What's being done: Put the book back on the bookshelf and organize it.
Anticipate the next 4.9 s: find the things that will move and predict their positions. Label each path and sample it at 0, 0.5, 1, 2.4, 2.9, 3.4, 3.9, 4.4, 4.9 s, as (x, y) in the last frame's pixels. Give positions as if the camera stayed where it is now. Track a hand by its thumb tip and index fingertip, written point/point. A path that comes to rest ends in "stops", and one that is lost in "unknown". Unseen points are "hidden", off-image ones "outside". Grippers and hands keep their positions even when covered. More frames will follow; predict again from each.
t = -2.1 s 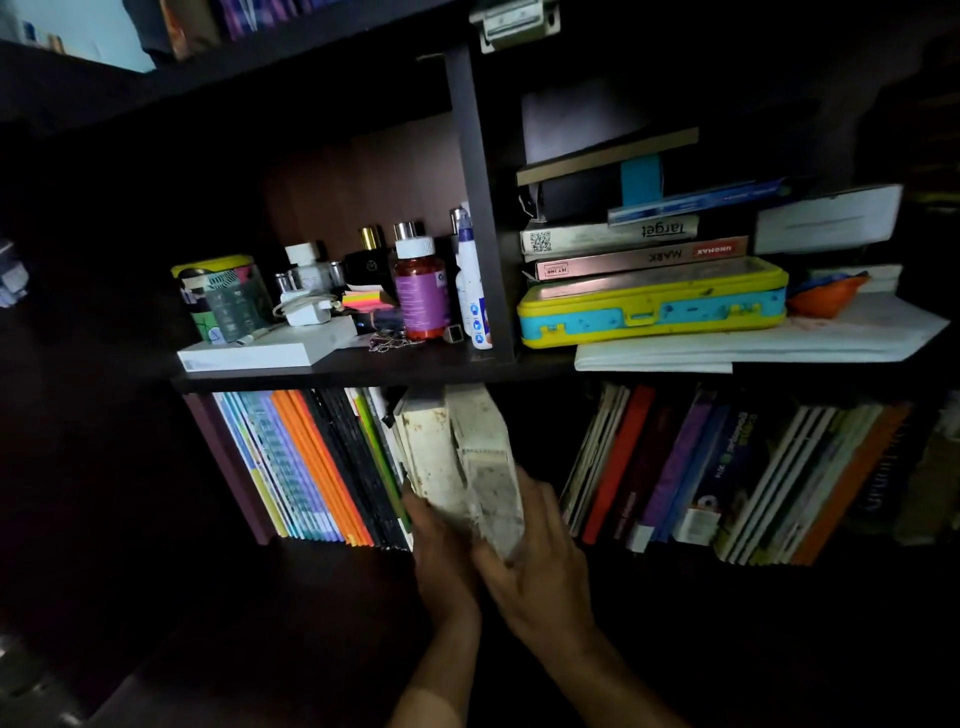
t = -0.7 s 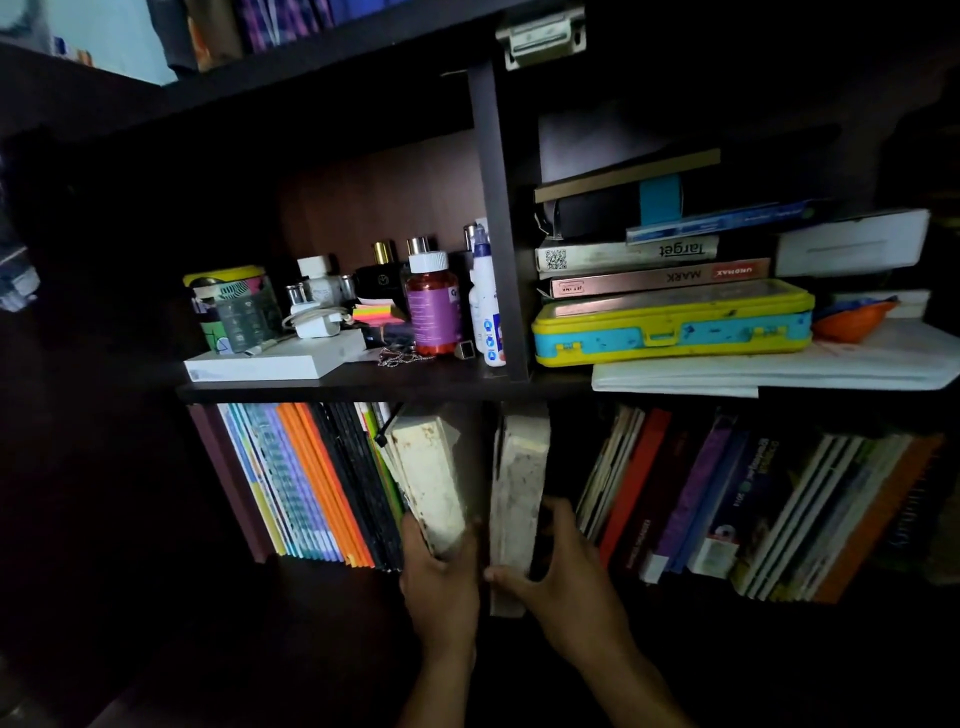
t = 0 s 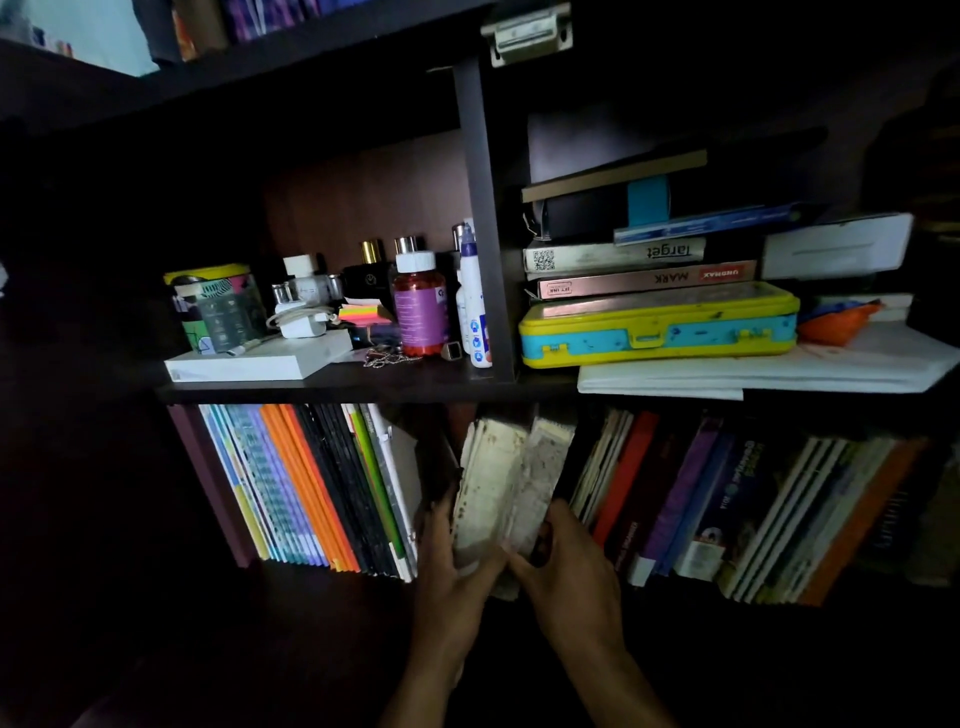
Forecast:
thick cream book: (486, 485) (456, 481) (442, 485) (487, 483) stops
thick worn grey book: (535, 483) (507, 477) (485, 477) (537, 484) stops
left hand: (506, 541)/(463, 484) (488, 528)/(449, 488) (496, 531)/(440, 485) (504, 546)/(437, 477) unknown
right hand: (495, 546)/(518, 514) (489, 536)/(519, 488) (506, 525)/(528, 459) (537, 551)/(569, 490) unknown

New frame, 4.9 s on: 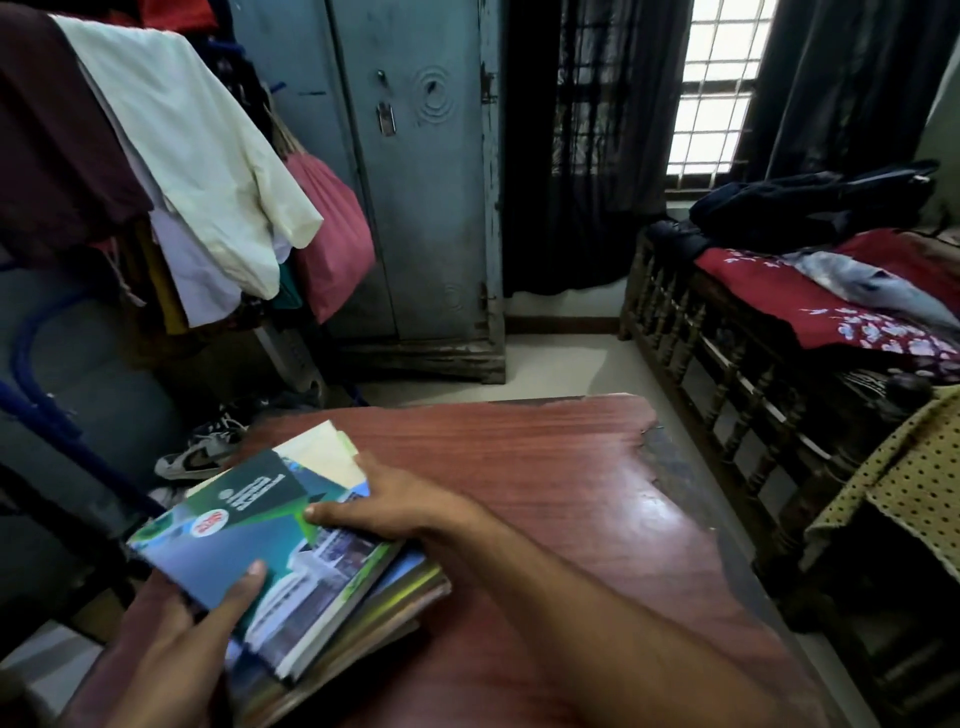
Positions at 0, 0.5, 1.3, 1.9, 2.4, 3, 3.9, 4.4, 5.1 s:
green and blue 2018 book: (273, 555) (229, 584) (56, 724) hidden hidden hidden hidden hidden hidden
blue and cream mathematics textbook: (322, 458) (289, 473) (114, 568) hidden hidden hidden hidden hidden hidden
lime green book: (367, 608) (331, 645) outside hidden hidden hidden hidden hidden hidden
worn brown-edged books: (367, 633) (331, 670) outside hidden hidden hidden hidden hidden hidden
blue and orange textbook: (360, 660) (331, 693) (331, 693) hidden hidden hidden hidden hidden hidden
left hand: (276, 545)/(246, 526) (215, 574)/(194, 565) outside unknown
right hand: (314, 520)/(340, 476) (272, 540)/(316, 478) (50, 725)/(100, 624) unknown

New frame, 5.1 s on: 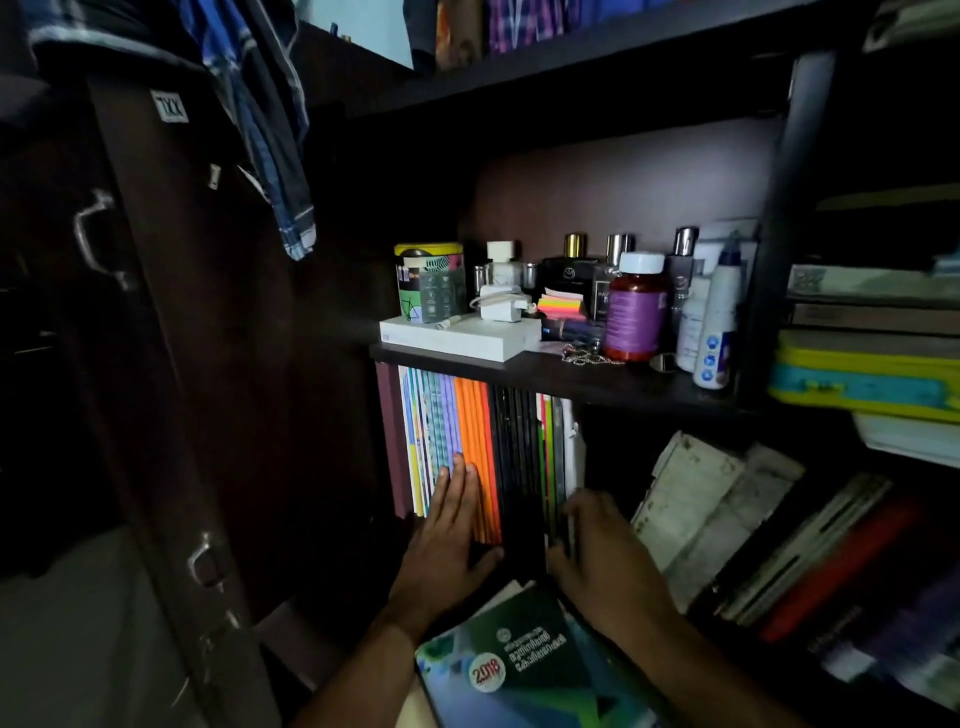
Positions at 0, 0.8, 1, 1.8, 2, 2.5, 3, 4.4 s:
thick cream book: (682, 498) (682, 498) (682, 498) (672, 512) (660, 503) (712, 537) (698, 530) (719, 520)
thick worn grey book: (732, 525) (732, 525) (732, 525) (737, 533) (719, 524) (791, 561) (765, 550) (769, 547)
left hand: (504, 545)/(466, 464) (500, 543)/(482, 463) (477, 537)/(474, 472) (702, 572)/(610, 481) (700, 588)/(636, 524) (749, 593)/(686, 536) (735, 593)/(681, 519) (724, 573)/(677, 517)
right hand: (544, 543)/(553, 513) (538, 573)/(557, 499) (623, 655)/(603, 597) (775, 652)/(761, 649) (844, 612)/(897, 600) (926, 607)/outside outside outside

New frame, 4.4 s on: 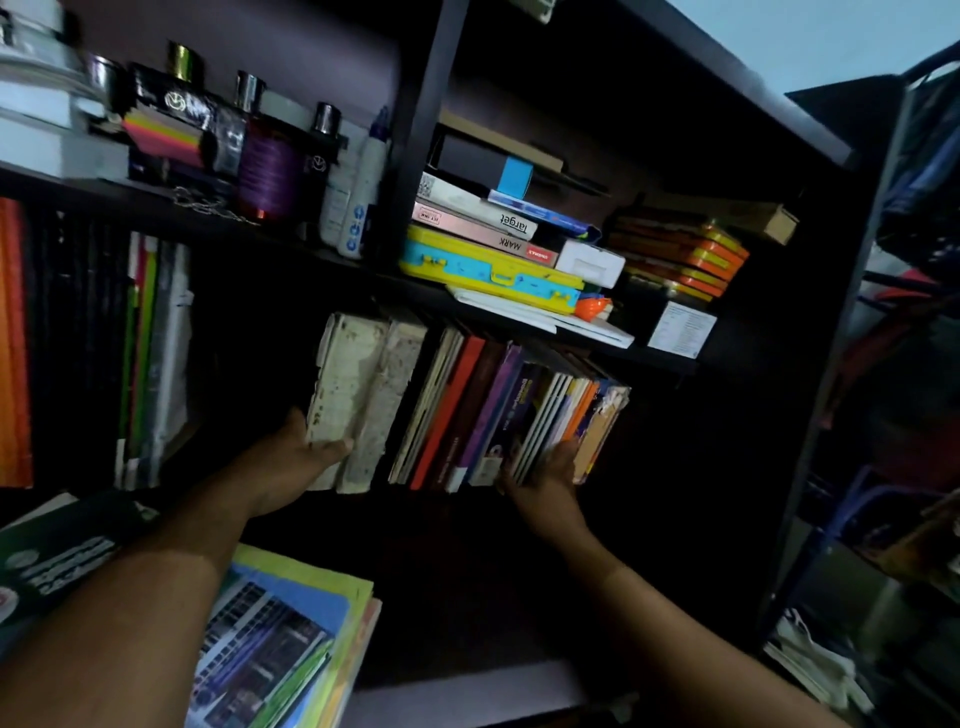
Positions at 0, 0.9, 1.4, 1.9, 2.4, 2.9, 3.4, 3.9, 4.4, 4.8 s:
thick cream book: (342, 393) (340, 395) (342, 363) (342, 383) stops
thick worn grey book: (382, 402) (382, 401) (396, 357) (398, 380) stops
green and blue 2018 book: (210, 630) (210, 630) (210, 630) (210, 630) (110, 683) (180, 661) (481, 508) (442, 476) (452, 472) (449, 446)
left hand: (346, 434)/(302, 401) (327, 430)/(286, 397) (308, 433)/(297, 385) (271, 409)/(275, 348) (54, 493)/(58, 468) (144, 571)/(1, 522) (514, 554)/(481, 489) (457, 551)/(382, 498) (450, 542)/(381, 488) (450, 510)/(405, 455)
right hand: (500, 470)/(571, 439) (398, 429)/(428, 455) (332, 465)/(306, 411) (276, 513)/(282, 442) (303, 537)/(291, 550) (348, 651)/(311, 572) (543, 464)/(518, 450) (486, 456)/(500, 424) (498, 447)/(480, 421) (473, 450)/(474, 423)

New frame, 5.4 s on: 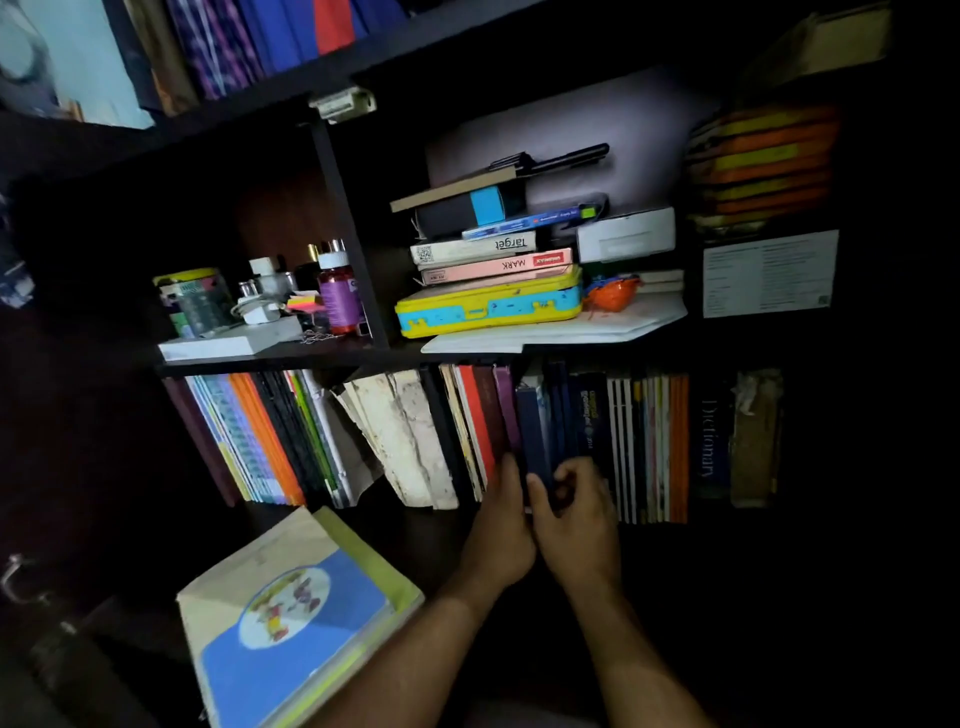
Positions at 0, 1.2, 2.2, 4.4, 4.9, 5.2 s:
thick cream book: (386, 440) (386, 440) (386, 440) hidden hidden (420, 418)
thick worn grey book: (425, 438) (425, 438) (425, 438) hidden hidden (460, 420)
blue and cream mathematics textbook: (282, 612) (282, 612) (347, 596) (276, 481) stops
left hand: (535, 498)/(523, 468) (457, 568)/(460, 499) (311, 724)/(321, 614) (260, 544)/(257, 534) stops
right hand: (528, 478)/(549, 481) (478, 517)/(482, 535) (418, 594)/(399, 542) unknown

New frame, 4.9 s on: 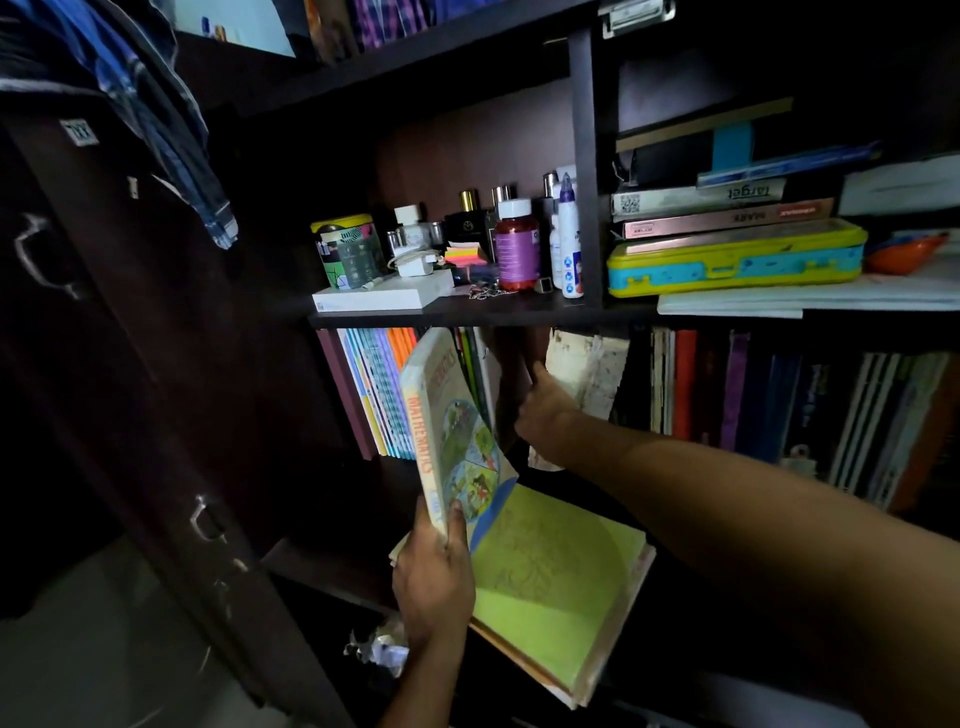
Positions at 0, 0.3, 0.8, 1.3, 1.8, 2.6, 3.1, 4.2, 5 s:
thick cream book: hidden (570, 383) (571, 381) (584, 382) (584, 395) (593, 389) (596, 380) (609, 377) (609, 377)
thick worn grey book: hidden (609, 387) (609, 387) (614, 394) (616, 403) (622, 393) (625, 388) (635, 386) (635, 386)
blue and cream mathematics textbook: (454, 438) (454, 439) (470, 437) (534, 417) (500, 420) (517, 430) (538, 388) (589, 369) (589, 369)
lime green book: (550, 581) (550, 581) (550, 581) (550, 581) (550, 581) (550, 581) (550, 581) (631, 552) (670, 511)
left hand: (456, 504)/(436, 492) (458, 505)/(440, 495) (479, 523)/(469, 520) (508, 509)/(488, 482) (431, 494)/(425, 482) (469, 510)/(456, 494) (531, 454)/(518, 450) (512, 477)/(509, 486) (506, 529)/(503, 507)

